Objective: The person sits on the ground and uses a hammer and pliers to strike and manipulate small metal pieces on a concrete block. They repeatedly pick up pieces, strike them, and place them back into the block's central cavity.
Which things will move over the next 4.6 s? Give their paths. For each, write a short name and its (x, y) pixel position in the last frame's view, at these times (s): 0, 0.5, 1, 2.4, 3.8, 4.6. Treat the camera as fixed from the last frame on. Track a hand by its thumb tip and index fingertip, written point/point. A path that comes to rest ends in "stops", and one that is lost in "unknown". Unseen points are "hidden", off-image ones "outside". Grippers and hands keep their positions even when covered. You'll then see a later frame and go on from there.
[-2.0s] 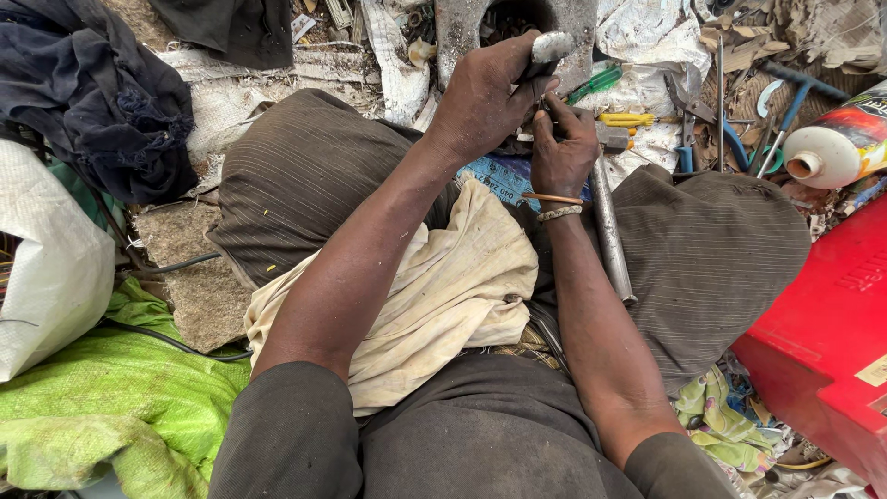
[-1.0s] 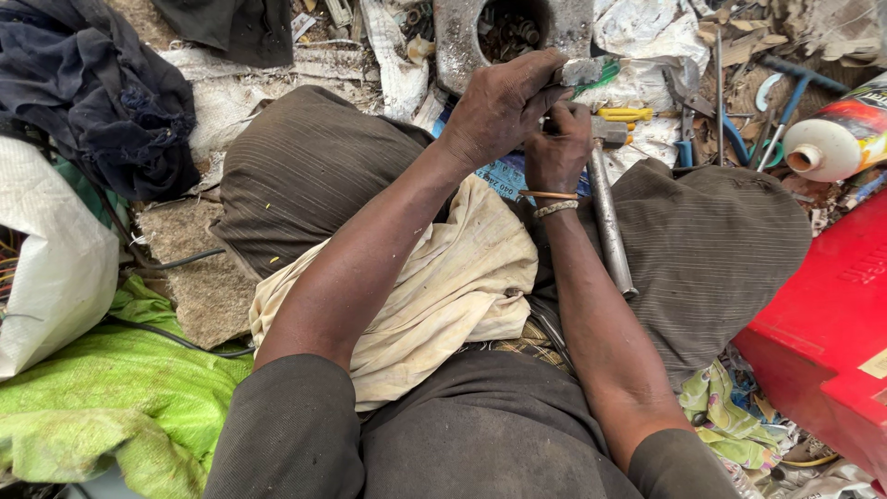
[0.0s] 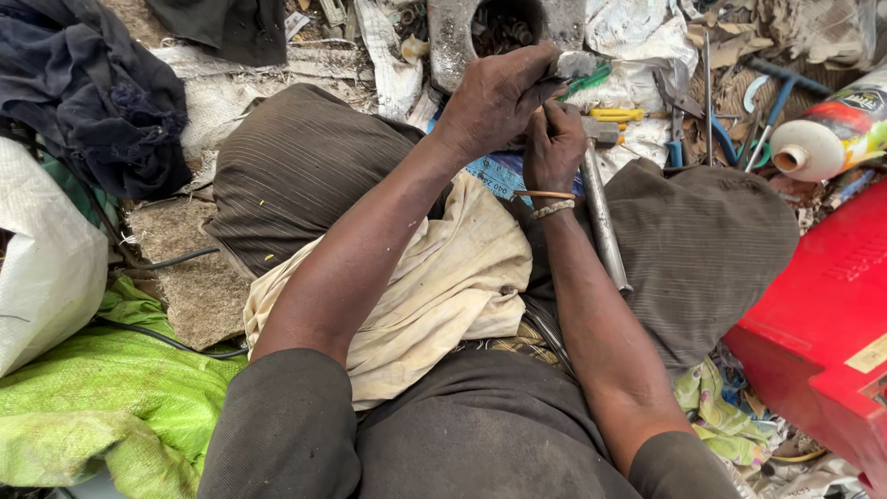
steel hammer with metal handle: (597, 200) (589, 199) (654, 189) (624, 180) (617, 134) (617, 134)
long flat steel chisel: (565, 69) (561, 69) (569, 64) (513, 28) (293, 13) (293, 13)
left hand: (561, 89)/(553, 65) (559, 89)/(555, 65) (557, 94)/(557, 64) (515, 48)/(507, 26) (521, 142)/(533, 99) (532, 60)/(531, 62)
right hand: (535, 107)/(535, 98) (569, 176)/(608, 163) (635, 169)/(663, 145) (621, 145)/(613, 147) (536, 132)/(542, 114) (523, 122)/(523, 111)

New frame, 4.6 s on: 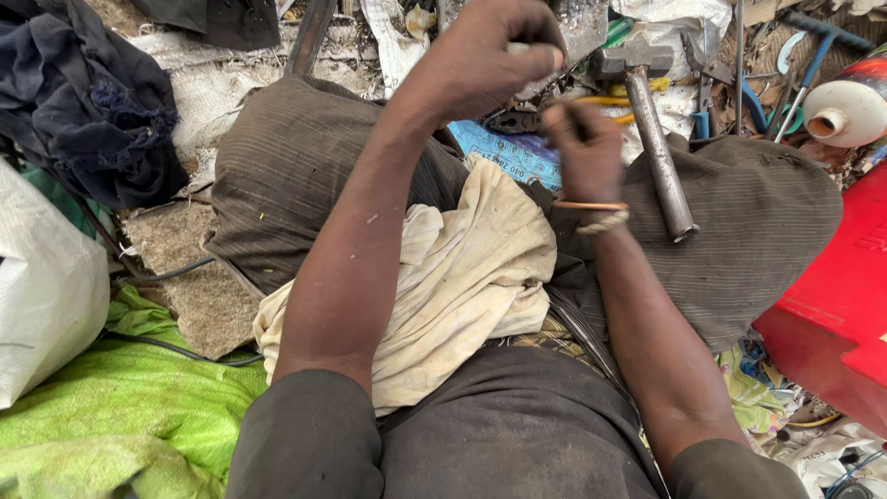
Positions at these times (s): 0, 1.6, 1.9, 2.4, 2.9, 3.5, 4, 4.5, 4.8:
small dark metal component: hidden hidden hidden outside hidden hidden (427, 5) (437, 17) (434, 17)
left hand: (560, 57)/(558, 58) outside outside outside (474, 11)/outside outside (423, 8)/(423, 16) (433, 29)/(434, 15) (431, 36)/(429, 14)
right hand: (547, 119)/(546, 106) outside outside (477, 18)/(478, 7) outside outside (614, 89)/(652, 60) (629, 99)/(619, 110) (626, 129)/(674, 79)

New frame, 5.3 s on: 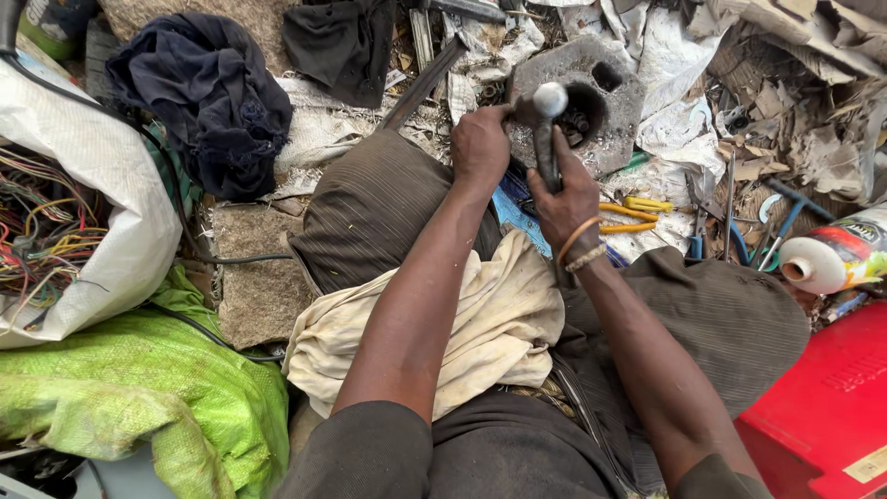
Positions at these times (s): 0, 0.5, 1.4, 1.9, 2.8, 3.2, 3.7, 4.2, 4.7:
steel hammer with metal handle: (549, 166) (549, 164) (572, 153) (555, 164) (567, 155) (562, 148) (574, 140) (551, 157) (562, 152)
right hand: (534, 167)/(563, 117) (535, 176)/(561, 127) (550, 167)/(580, 117) (542, 169)/(564, 116) (551, 163)/(573, 111) (553, 160)/(572, 109) (554, 153)/(582, 102) (543, 167)/(561, 111) (555, 164)/(575, 112)

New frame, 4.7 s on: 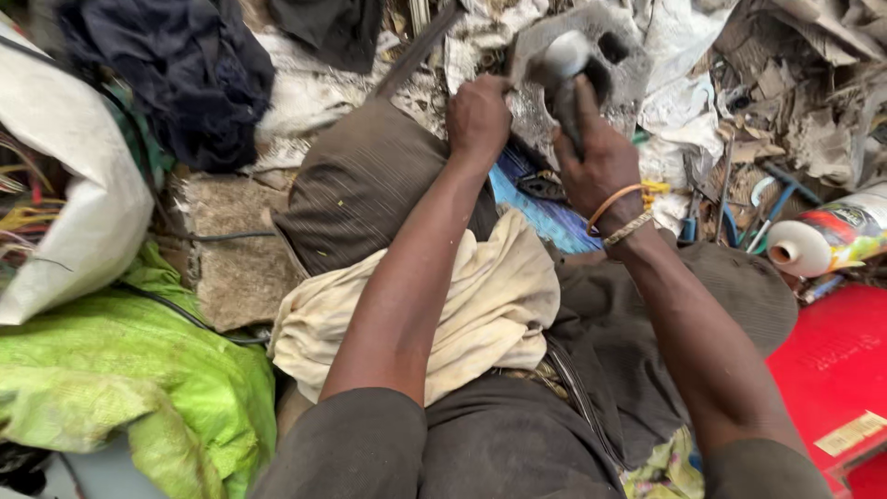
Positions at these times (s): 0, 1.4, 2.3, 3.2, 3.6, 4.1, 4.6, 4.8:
steel hammer with metal handle: (572, 122) (570, 118) (596, 154) (614, 203) stops
yellow-handled pliers: (582, 193) (582, 193) (582, 193) (593, 193) (754, 173) (642, 17) (593, 25) (595, 34)
small dark metal component: (511, 87) (516, 80) (516, 85) (610, 34) outside outside outside outside
left hand: (499, 90)/(511, 82) (519, 82)/(517, 75) (516, 90)/(514, 79) (602, 40)/(604, 21) (600, 14)/outside outside outside outside
right hand: (563, 135)/(588, 78) (560, 127)/(584, 64) (576, 150)/(599, 104) (608, 207)/(609, 197) (741, 205)/(747, 192) (597, 140)/(595, 79) (575, 142)/(575, 98) (577, 140)/(584, 95)

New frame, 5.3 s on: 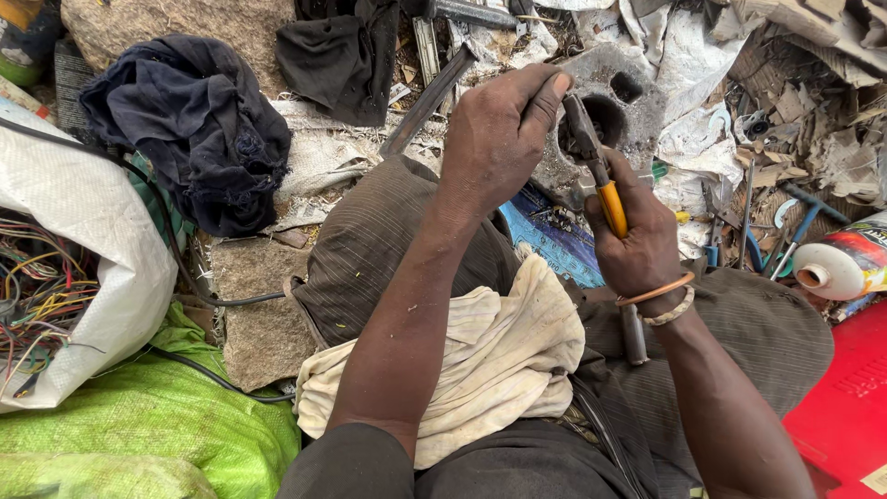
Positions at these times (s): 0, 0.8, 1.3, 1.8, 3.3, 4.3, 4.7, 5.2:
yellow-handled pliers: (600, 173) (605, 191) (586, 219) (749, 202) hidden (686, 201) stops
small dark metal component: (567, 87) (600, 90) (545, 40) hidden hidden hidden hidden hidden
small white block with metal contacts: hidden hidden hidden hidden hidden (588, 244) (557, 279) (608, 226)
left hand: (561, 82)/(563, 71) (572, 99)/(580, 102) (521, 57)/(529, 42) unknown
right hand: (596, 201)/(606, 149) (584, 233)/(578, 189) (585, 256)/(559, 239) (734, 202)/(735, 196) (670, 140)/(666, 132) (615, 232)/(597, 199) (587, 267)/(586, 236) (654, 207)/(629, 194)

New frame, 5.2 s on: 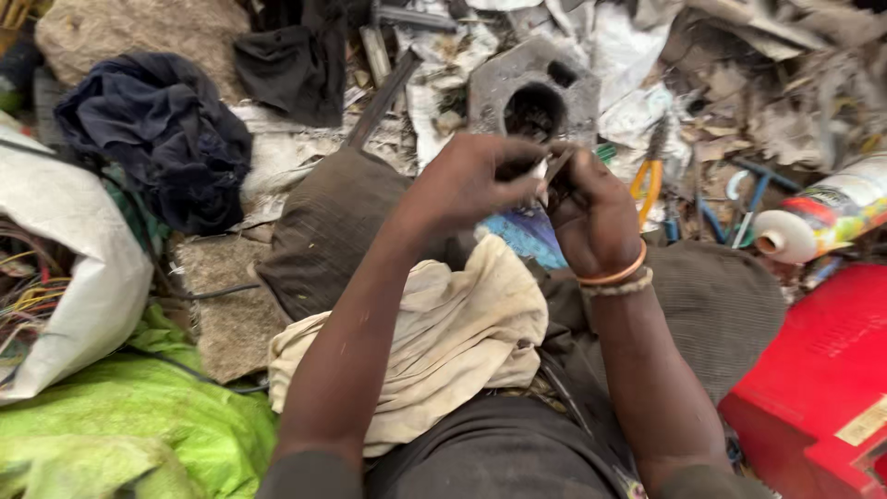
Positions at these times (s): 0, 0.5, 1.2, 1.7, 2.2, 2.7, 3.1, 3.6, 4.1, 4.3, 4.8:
green-handled screwdriver with yellow shaft: (597, 139) (597, 139) (597, 139) (597, 139) (597, 139) (597, 139) (597, 139) (608, 155) (619, 172) (624, 179) (583, 188)
small white block with metal contacts: (543, 176) (455, 52) (458, 43) (456, 52) (497, 81) (497, 78) (500, 77) (425, 45) (439, 62) (416, 60) (427, 74)
left hand: (536, 183)/(541, 144) (449, 56)/(462, 35) (427, 20)/(470, 27) (420, 30)/(462, 39) (474, 56)/(514, 63) (475, 52)/(517, 60) (473, 57)/(512, 59) (453, 25)/(462, 37) (440, 24)/(451, 47) (420, 17)/(435, 44) (419, 30)/(442, 52)
right hand: (585, 154)/(561, 145) outside (497, 31)/(490, 22) (496, 48)/(486, 35) (525, 73)/(502, 66) (535, 67)/(510, 60) (545, 71)/(526, 71) (612, 98)/(623, 77) (586, 165)/(583, 155) (649, 179)/(639, 175) (594, 223)/(608, 195)

